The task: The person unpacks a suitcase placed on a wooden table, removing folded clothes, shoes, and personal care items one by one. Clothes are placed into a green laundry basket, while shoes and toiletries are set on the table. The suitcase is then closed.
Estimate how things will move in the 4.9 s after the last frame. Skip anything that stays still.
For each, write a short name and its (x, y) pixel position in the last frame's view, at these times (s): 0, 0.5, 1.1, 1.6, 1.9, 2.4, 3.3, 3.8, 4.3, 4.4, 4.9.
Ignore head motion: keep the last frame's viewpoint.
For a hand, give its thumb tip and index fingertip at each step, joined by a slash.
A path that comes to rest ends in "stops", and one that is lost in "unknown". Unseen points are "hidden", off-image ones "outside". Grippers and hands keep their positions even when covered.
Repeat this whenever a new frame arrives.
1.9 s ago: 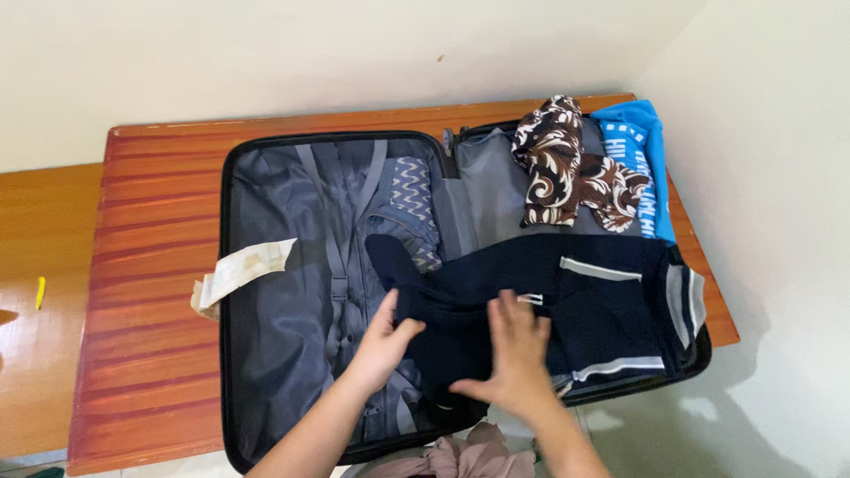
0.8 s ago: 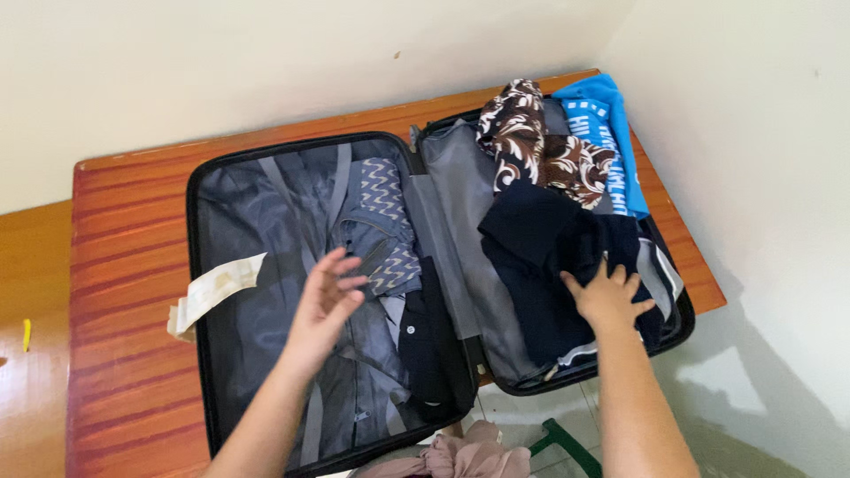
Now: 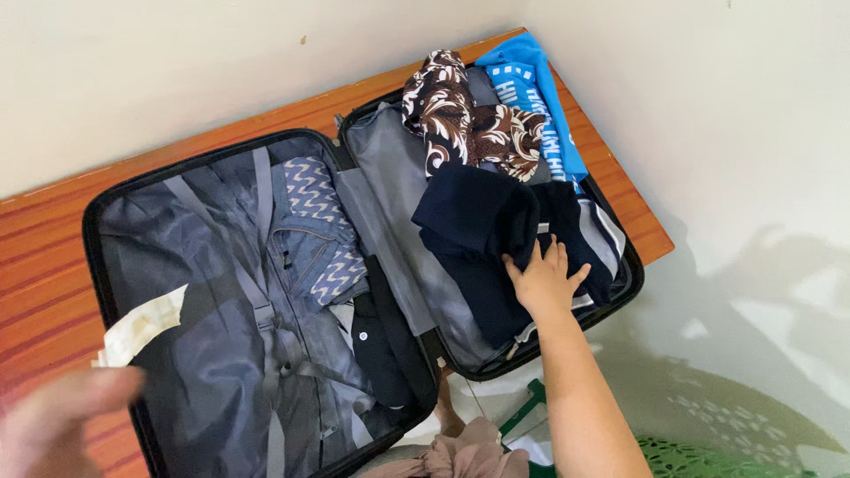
navy sweater with grey stripes: (511, 243) (512, 241) (509, 241) (513, 243) (497, 246) (503, 299) outside outside outside outside outside
left hand: outside/(188, 332) outside/(220, 335) (205, 421)/(277, 303) (238, 248)/(268, 208) (355, 239)/(337, 207) (462, 334)/(447, 263) outside/(739, 469) outside outside outside (542, 477)/(560, 424)
right hand: (504, 260)/(534, 238) (506, 259)/(535, 238) (508, 256)/(537, 234) (518, 263)/(571, 235) (519, 272)/(546, 266) (526, 335)/(539, 309) outside outside outside outside outside

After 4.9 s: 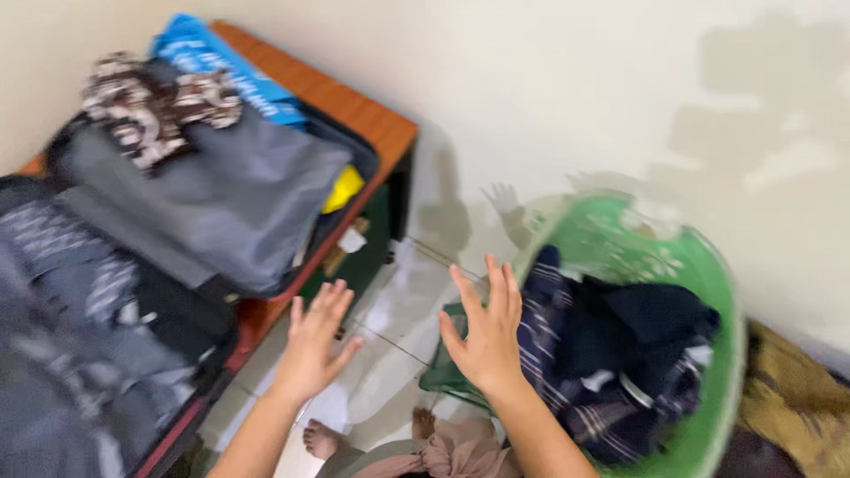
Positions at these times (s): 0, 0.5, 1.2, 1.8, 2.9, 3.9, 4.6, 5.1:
black polo shirt with grey collar: (179, 321) (179, 321) (193, 307) (164, 330) (168, 284) (134, 295) (297, 212) (569, 239)
left hand: (362, 343)/(347, 292) (191, 424)/(147, 399) (203, 430)/(190, 405) (188, 405)/(162, 389) (11, 406)/(9, 405) (181, 333)/(122, 275) (277, 264)/(262, 227) (412, 234)/(408, 181)
right hand: (446, 316)/(456, 271) (257, 344)/(231, 304) (210, 343)/(224, 287) (209, 358)/(214, 320) (329, 171)/(338, 160) (202, 277)/(189, 263) (352, 274)/(372, 213) (552, 305)/(608, 273)

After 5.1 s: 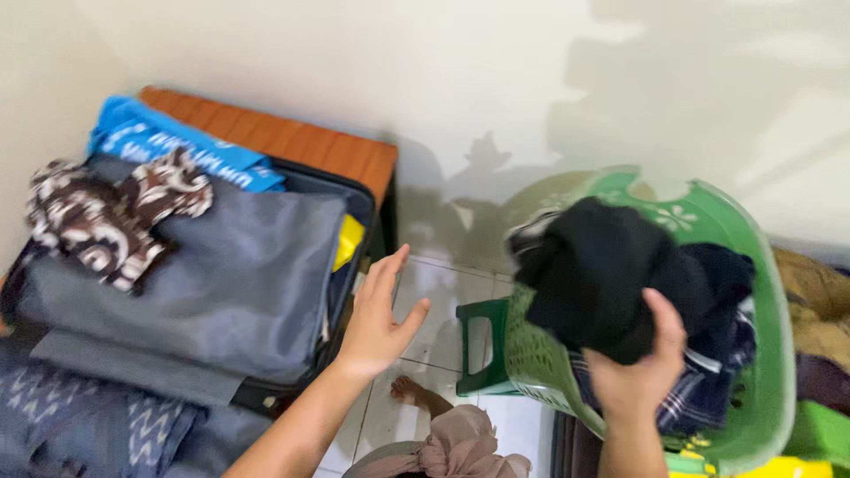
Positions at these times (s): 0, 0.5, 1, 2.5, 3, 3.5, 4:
black polo shirt with grey collar: (604, 279) (651, 307) (608, 324) hidden hidden hidden hidden
blue-grey shirt with zigzag pattern: (93, 422) (93, 422) (93, 422) (123, 407) outside (184, 448) outside
left hand: (426, 304)/(405, 247) (450, 299)/(429, 243) (287, 340)/(234, 301) outside outside outside outside
right hand: (590, 336)/(646, 296) (579, 325)/(618, 293) (387, 312)/(378, 263) (200, 404)/(183, 404) (175, 443)/(176, 463) (222, 300)/(226, 311) (269, 365)/(271, 351)

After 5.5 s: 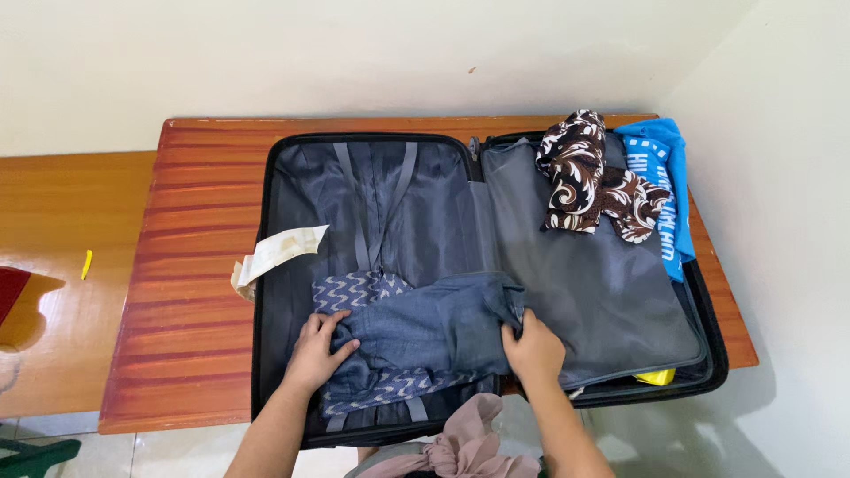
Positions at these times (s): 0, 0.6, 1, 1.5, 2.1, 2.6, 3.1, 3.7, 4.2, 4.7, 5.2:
blue-grey shirt with zigzag pattern: (418, 335) (419, 327) (420, 328) (423, 328) (418, 325) (419, 326) (425, 329) (432, 318) (411, 323) (475, 338) outside
left hand: (357, 345)/(348, 313) (356, 341)/(345, 310) (355, 339)/(343, 308) (354, 335)/(341, 305) (355, 334)/(342, 305) (355, 332)/(342, 303) (354, 333)/(341, 302) (380, 376)/(367, 292) (370, 356)/(379, 331) (499, 439)/(516, 417) outside
right hand: (506, 322)/(523, 316) (506, 284)/(524, 313) (505, 281)/(521, 312) (510, 285)/(524, 310) (507, 283)/(520, 309) (508, 285)/(519, 307) (509, 285)/(522, 306) (488, 300)/(526, 284) (490, 342)/(491, 316) (499, 468)/(562, 429) outside

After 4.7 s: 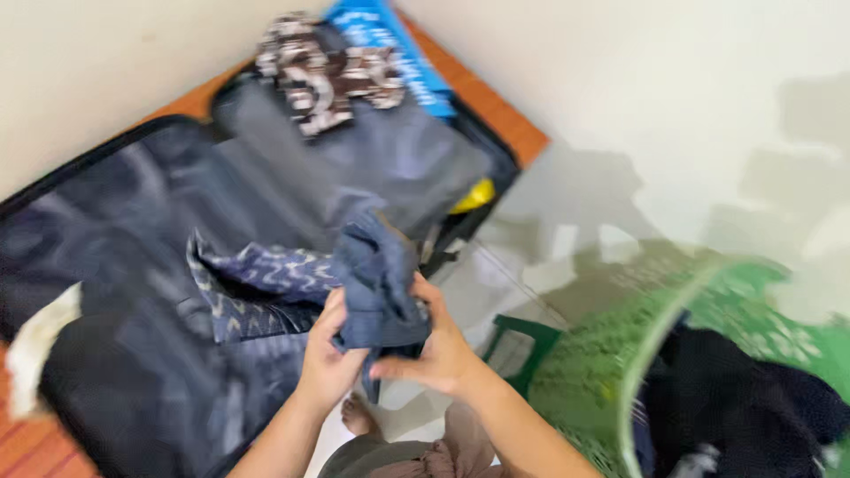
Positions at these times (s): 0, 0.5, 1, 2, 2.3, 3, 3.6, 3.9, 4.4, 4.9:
blue-grey shirt with zigzag pattern: (352, 285) (721, 325) (682, 332) (681, 315) (759, 349) (759, 349) hidden hidden hidden hidden
grey suitcase strap with buckle socket: (203, 269) (203, 269) (203, 269) (203, 269) (203, 269) (203, 269) (203, 269) (230, 285) (253, 248) (255, 258)
grey suitcase strap with buckle prong: (288, 400) (288, 400) (288, 400) (288, 400) (288, 400) (288, 400) (288, 400) (284, 354) (305, 341) (296, 334)
left hand: (372, 339)/(372, 312) (722, 376)/(749, 306) (639, 358)/(661, 287) (678, 365)/(725, 311) (609, 313)/(625, 248) (298, 293)/(242, 256) (287, 322)/(265, 298) (257, 337)/(256, 326) (293, 295)/(273, 273) (278, 288)/(280, 286)
right hand: (385, 359)/(410, 293) (775, 360)/outside (849, 372)/outside (765, 351)/(784, 331) (712, 298)/(750, 255) (432, 285)/(421, 238) (395, 211)/(384, 177) (351, 178)/(341, 133) (269, 266)/(268, 267) (278, 284)/(267, 271)

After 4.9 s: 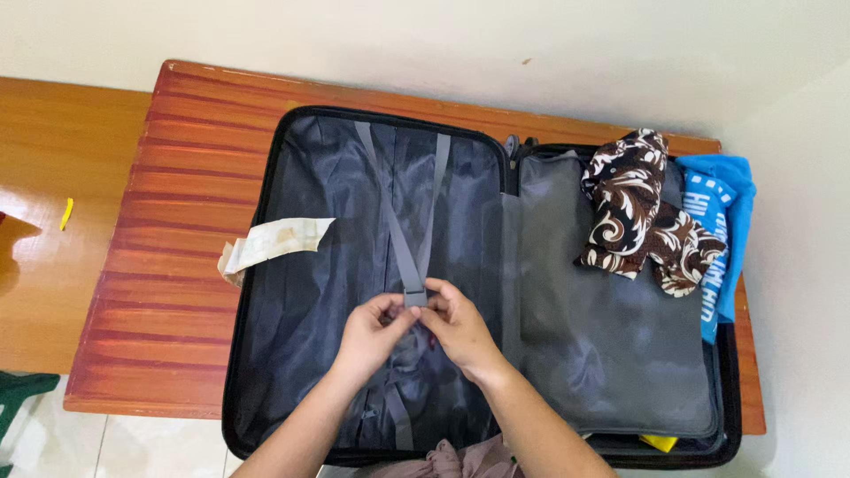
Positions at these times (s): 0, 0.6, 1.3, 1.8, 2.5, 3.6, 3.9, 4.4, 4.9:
grey suitcase strap with buckle socket: (412, 252) (402, 255) (361, 266) (363, 265) (379, 259) (435, 229) (396, 157) (396, 129) (396, 129)
grey suitcase strap with buckle prong: (398, 372) (398, 372) (366, 374) (358, 376) (372, 372) (301, 397) (291, 397) (298, 403) (294, 387)
left hand: (415, 313)/(416, 309) (404, 301)/(407, 309) (356, 321)/(359, 325) (359, 341)/(361, 325) (373, 328)/(374, 323) (249, 369)/(267, 360) (212, 382)/(226, 384) (231, 363)/(257, 369) (253, 335)/(252, 322)
right hand: (419, 311)/(418, 287) (410, 341)/(413, 294) (364, 336)/(370, 321) (365, 322)/(373, 320) (380, 310)/(376, 314) (443, 273)/(455, 283) (428, 205)/(441, 158) (368, 339)/(368, 289) (450, 357)/(431, 314)

